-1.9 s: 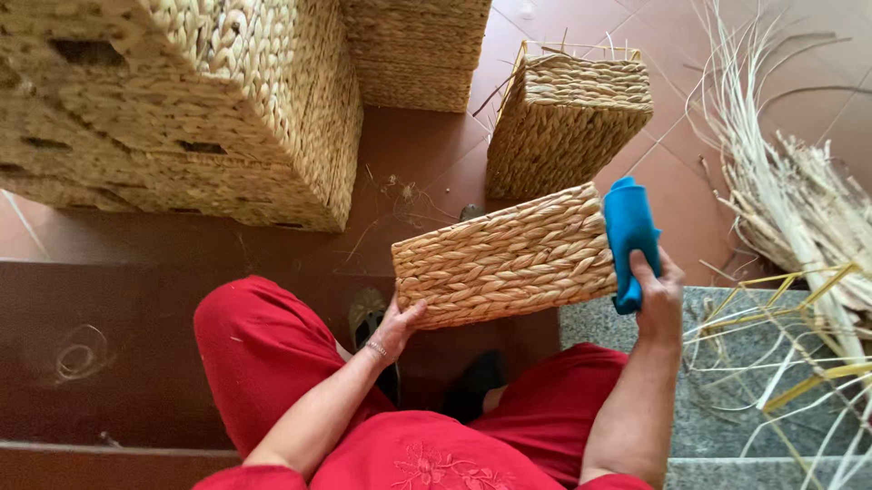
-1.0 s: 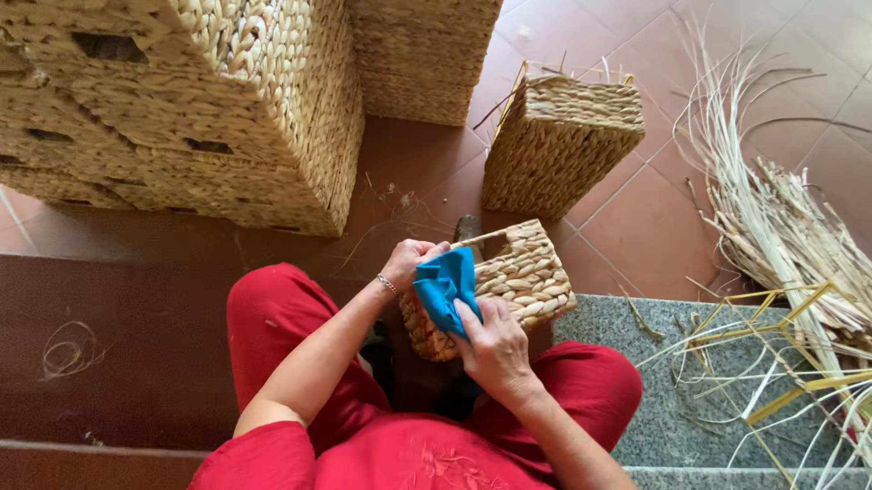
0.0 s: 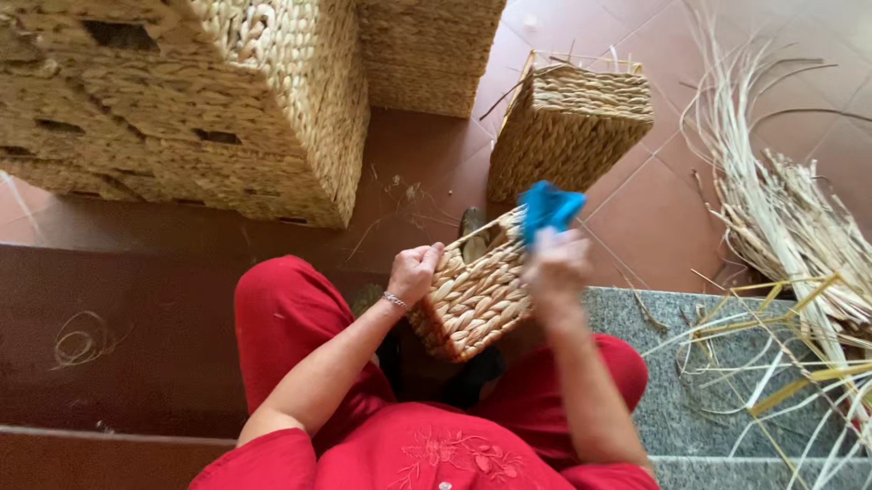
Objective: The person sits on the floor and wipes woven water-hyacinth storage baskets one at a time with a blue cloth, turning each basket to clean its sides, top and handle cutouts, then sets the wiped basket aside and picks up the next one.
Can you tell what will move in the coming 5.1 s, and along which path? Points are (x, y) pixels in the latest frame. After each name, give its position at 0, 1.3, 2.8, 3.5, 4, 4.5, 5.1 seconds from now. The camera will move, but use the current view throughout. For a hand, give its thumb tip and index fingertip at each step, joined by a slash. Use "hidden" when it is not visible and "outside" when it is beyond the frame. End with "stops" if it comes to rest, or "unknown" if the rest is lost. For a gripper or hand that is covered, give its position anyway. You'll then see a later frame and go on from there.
small woven basket with handle cutouts: (488, 283) (494, 282) (503, 275) (502, 291) (491, 300) (472, 278) (446, 299)
blue cloth: (548, 212) (485, 249) (428, 303) (478, 272) (584, 285) (518, 260) (465, 274)
left hand: (440, 247)/(439, 268) (436, 249)/(437, 264) (437, 252)/(437, 268) (430, 262)/(430, 281) (449, 272)/(439, 287) (397, 271)/(414, 286) (363, 274)/(372, 280)
right hand: (535, 255)/(539, 250) (494, 300)/(490, 288) (459, 334)/(454, 318) (504, 316)/(504, 302) (595, 291)/(585, 287) (511, 308)/(527, 286) (462, 317)/(462, 300)

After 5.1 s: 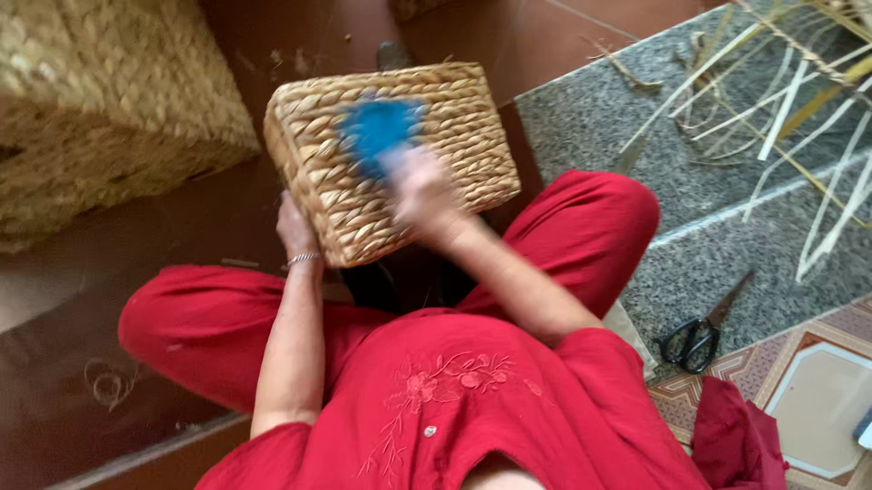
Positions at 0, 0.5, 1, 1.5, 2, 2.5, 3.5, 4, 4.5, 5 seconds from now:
small woven basket with handle cutouts: (392, 161) (382, 165) (394, 137) (423, 171) (437, 166) (441, 159) (449, 140) (446, 139) (453, 143) (448, 101)
blue cloth: (379, 132) (498, 120) (538, 95) (501, 67) (516, 48) (412, 114) (426, 89) (538, 19) (437, 97) (359, 181)
left hand: (286, 185)/(305, 183) (273, 182)/(302, 173) (257, 176)/(295, 148) (337, 172)/(347, 185) (346, 172)/(355, 184) (335, 159)/(346, 193) (348, 141)/(358, 163) (355, 142)/(364, 161) (351, 154)/(363, 170) (346, 111)/(360, 132)
right hand: (403, 183)/(391, 165) (492, 106)/(500, 104) (545, 83)/(534, 84) (496, 123)/(498, 108) (504, 95)/(503, 82) (458, 160)/(446, 145) (448, 146)/(437, 127) (519, 52)/(529, 41) (482, 144)/(466, 127) (403, 190)/(383, 176)

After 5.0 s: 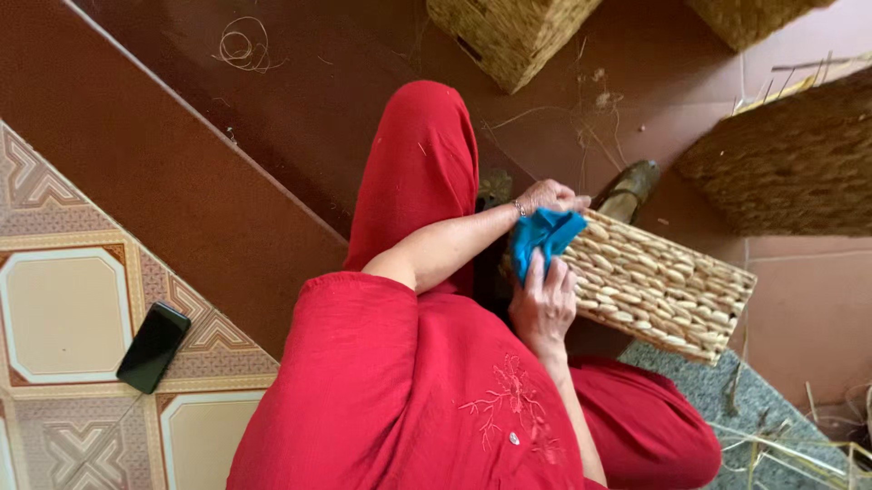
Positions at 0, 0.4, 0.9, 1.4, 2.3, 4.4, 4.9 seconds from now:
small woven basket with handle cutouts: (649, 286) (619, 303) (593, 302) (624, 321) (642, 328) hidden (660, 127)
blue cloth: (545, 237) (757, 336) (721, 343) (771, 432) (748, 335) (561, 464) (533, 487)
left hand: (599, 200)/(578, 213) (586, 225)/(563, 238) (564, 228)/(562, 228) (598, 267)/(573, 263) (592, 264)/(569, 274) unknown
right hand: (554, 278)/(561, 257) (707, 346)/(730, 344) (688, 373)/(697, 360) (754, 441)/(756, 436) (677, 364)/(686, 360) (542, 464)/(558, 481) (515, 488)/outside

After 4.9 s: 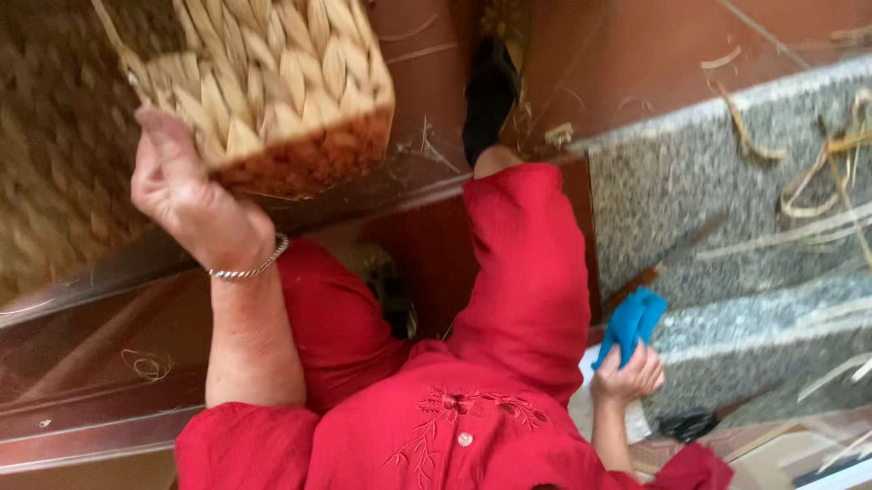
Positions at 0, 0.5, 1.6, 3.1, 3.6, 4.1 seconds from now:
small woven basket with handle cutouts: (266, 88) (295, 53) outside hidden hidden hidden
blue cloth: (629, 324) (647, 297) outside hidden hidden hidden
unfinished woven basket with protruding stakes: (518, 221) (518, 221) outside hidden hidden hidden
left hand: (133, 132)/(181, 144) (220, 135)/(244, 169) outside unknown
right hand: (614, 340)/(639, 334) (645, 310)/(667, 294) outside unknown

